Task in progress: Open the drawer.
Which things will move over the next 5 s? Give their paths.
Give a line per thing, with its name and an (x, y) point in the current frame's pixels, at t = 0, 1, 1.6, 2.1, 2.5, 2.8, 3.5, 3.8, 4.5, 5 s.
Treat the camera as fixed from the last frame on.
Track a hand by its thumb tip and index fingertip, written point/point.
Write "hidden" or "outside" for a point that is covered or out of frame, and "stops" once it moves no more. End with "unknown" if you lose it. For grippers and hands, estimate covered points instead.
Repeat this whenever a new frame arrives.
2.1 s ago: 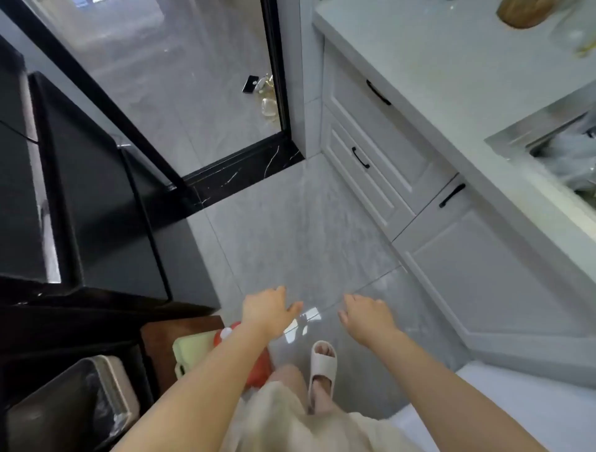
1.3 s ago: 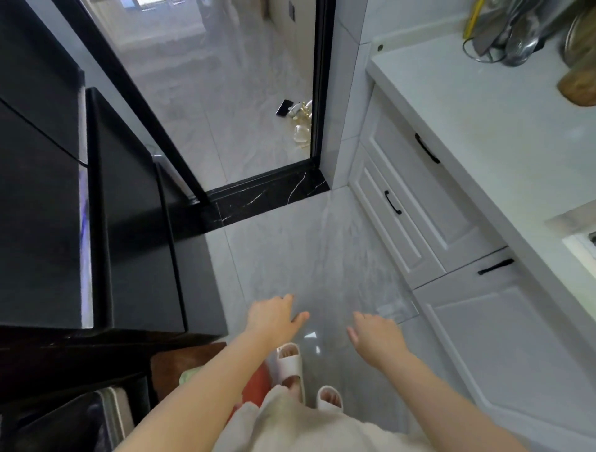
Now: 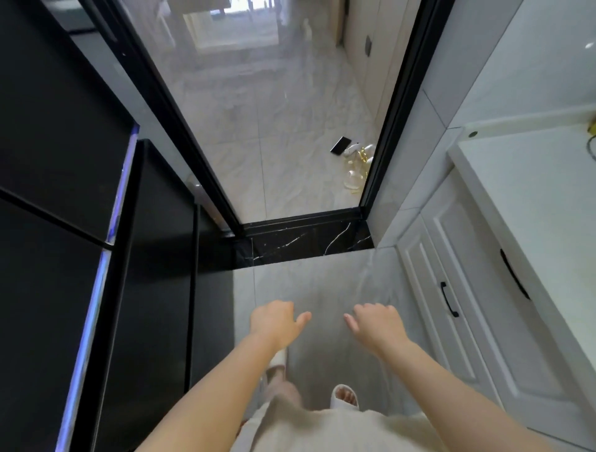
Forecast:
white drawer with wire dish rack: (503, 303) (503, 303) (503, 303) (503, 303) (503, 303) (503, 303) hidden hidden hidden (481, 289)
left hand: (307, 310)/(288, 310) (336, 229)/(316, 229) (413, 246)/(389, 240) (436, 246)/(424, 239) (449, 255)/(435, 246) (467, 271)/(454, 262) (491, 290)/(506, 274) (484, 282)/(500, 273) (493, 278)/(504, 269) (483, 279)/(500, 268)
right hand: (346, 312)/(359, 317) (368, 252)/(375, 265) (434, 285)/(439, 297) (453, 293)/(453, 308) (469, 298)/(475, 315) (488, 310)/(495, 325) (493, 292)/(517, 292) (480, 304)/(504, 299) (486, 282)/(506, 293) (480, 280)/(507, 286)

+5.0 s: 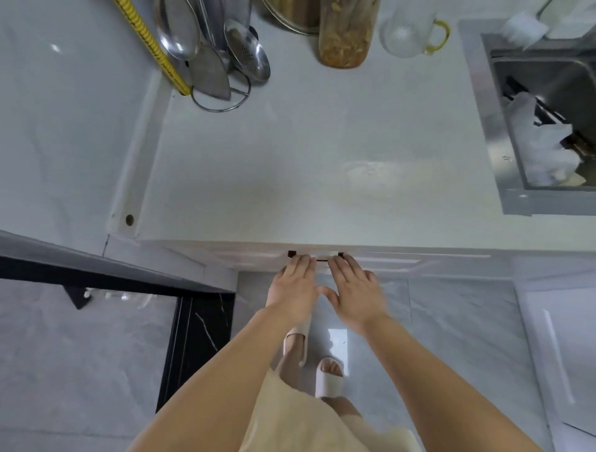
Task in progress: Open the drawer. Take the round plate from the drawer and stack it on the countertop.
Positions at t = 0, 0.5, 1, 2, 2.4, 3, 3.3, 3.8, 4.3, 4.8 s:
white drawer with wire dish rack: (319, 254) (322, 283) (319, 302) (310, 344) (308, 339) (296, 344) stops
round white plate: hidden (388, 260) (388, 260) (388, 260) (388, 260) (402, 317) (398, 313) (397, 312) (390, 312) (342, 312)
left hand: (322, 281)/(311, 252) (318, 316)/(313, 293) (302, 345)/(314, 323) (324, 426)/(325, 426) (342, 427)/(338, 430) (367, 331)/(359, 312) (361, 308)/(356, 284) (360, 307)/(364, 287) (344, 313)/(342, 288) (289, 326)/(290, 303)
right hand: (321, 284)/(331, 254) (341, 315)/(345, 288) (346, 342)/(345, 331) (396, 441)/(391, 437) (401, 436)/(397, 437) (425, 353)/(429, 345) (424, 338)/(428, 338) (432, 343)/(425, 331) (432, 339)/(426, 315) (392, 325)/(389, 303)

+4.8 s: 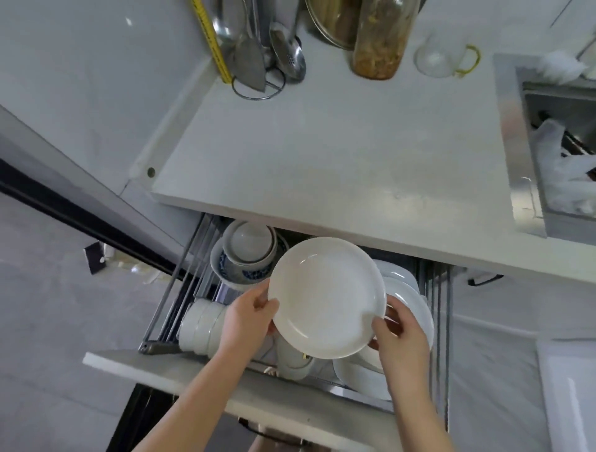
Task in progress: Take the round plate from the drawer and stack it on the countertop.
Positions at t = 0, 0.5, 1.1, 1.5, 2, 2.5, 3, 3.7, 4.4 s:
round white plate: (327, 297) (248, 211) (224, 149) (225, 147) (217, 146) stops
round white plate: (405, 322) (405, 322) (405, 322) (405, 322) (405, 322) (405, 322) (391, 324) (389, 324) (377, 311)
left hand: (272, 301)/(278, 278) (189, 220)/(192, 196) (175, 158)/(184, 150) (173, 157)/(182, 156) (201, 195)/(197, 181) (330, 285)/(327, 271) (353, 321)/(345, 306) (342, 317)/(346, 295) (322, 306)/(324, 281)
right hand: (375, 319)/(376, 294) (293, 222)/(292, 196) (262, 157)/(250, 141) (259, 156)/(252, 143) (288, 199)/(290, 189) (394, 293)/(389, 283) (430, 363)/(431, 355) (420, 360)/(419, 350) (424, 342)/(423, 318)

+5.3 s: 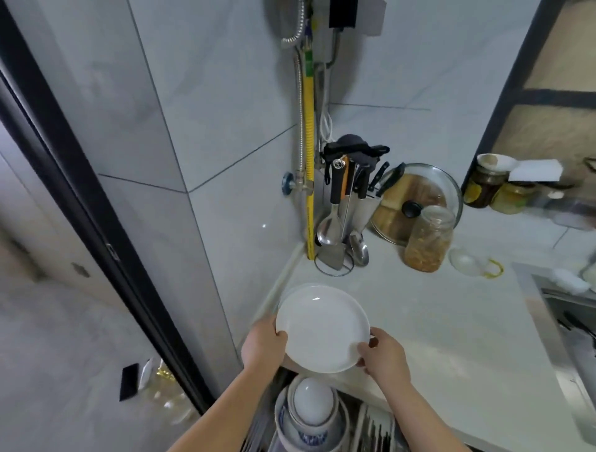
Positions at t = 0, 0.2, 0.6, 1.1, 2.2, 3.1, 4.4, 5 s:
round white plate: (323, 328) (318, 320) (315, 314) (315, 314) (311, 308) stops
round white plate: outside outside outside outside outside outside outside (354, 381)
left hand: (278, 334)/(286, 324) (275, 320)/(283, 316) (275, 313)/(279, 310) (278, 310)/(279, 307) outside/(394, 449) outside outside (305, 382)/(298, 367)
right hand: (363, 350)/(357, 338) (354, 339)/(349, 327) (346, 326)/(341, 317) (345, 326)/(340, 322) outside outside outside (401, 408)/(402, 388)

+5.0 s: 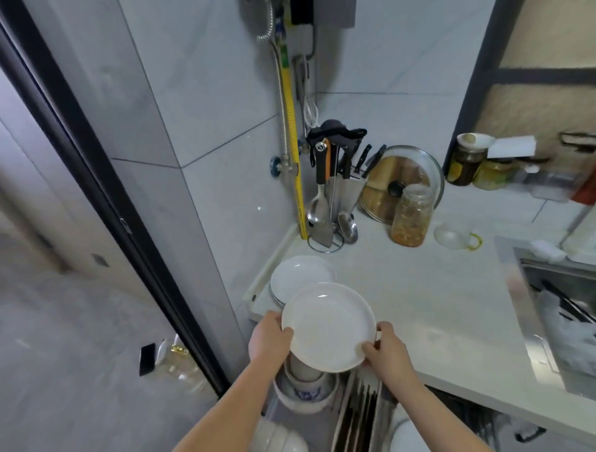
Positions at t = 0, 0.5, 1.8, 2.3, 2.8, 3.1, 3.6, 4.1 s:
round white plate: (328, 327) (302, 277) stops
round white plate: (412, 438) (412, 438) (412, 438) (412, 438) outside outside outside (401, 430)
left hand: (287, 329)/(282, 318) (265, 278)/(268, 272) (289, 311)/(286, 310) (371, 406)/(365, 409) (396, 449)/(389, 446) (392, 447)/(382, 433) (386, 443)/(381, 432) (355, 415)/(350, 402)
right hand: (367, 347)/(369, 332) (333, 284)/(333, 273) (353, 316)/(355, 304) (424, 427)/(425, 416) outside outside outside outside/(450, 449)

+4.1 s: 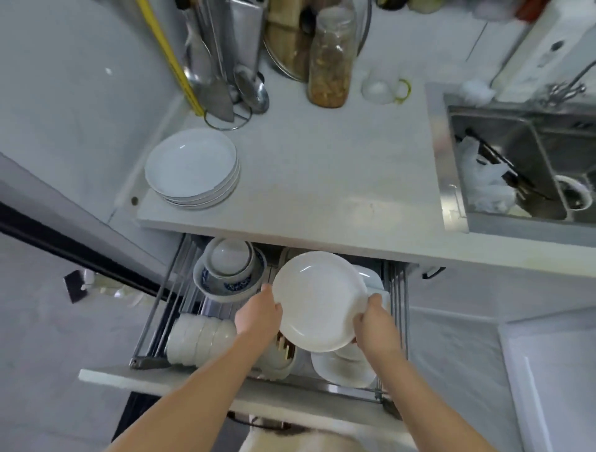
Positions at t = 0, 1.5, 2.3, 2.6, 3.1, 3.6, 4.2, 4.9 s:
round white plate: (319, 301) (202, 166) (199, 159) stops
round white plate: (349, 351) (349, 351) (349, 351) (349, 351) (349, 351) (355, 314) (351, 316) (304, 303)
left hand: (273, 299)/(268, 288) (131, 159)/(132, 152) (149, 180)/(145, 181) (199, 243)/(197, 249) (302, 320)/(293, 329) (319, 317)/(311, 320) (312, 313)/(307, 304) (263, 305)/(257, 296)
right hand: (367, 311)/(362, 307) (226, 156)/(231, 156) (226, 176)/(230, 176) (267, 231)/(269, 231) (364, 338)/(365, 335) (379, 346)/(384, 345) (384, 343)/(384, 341) (345, 317)/(352, 311)

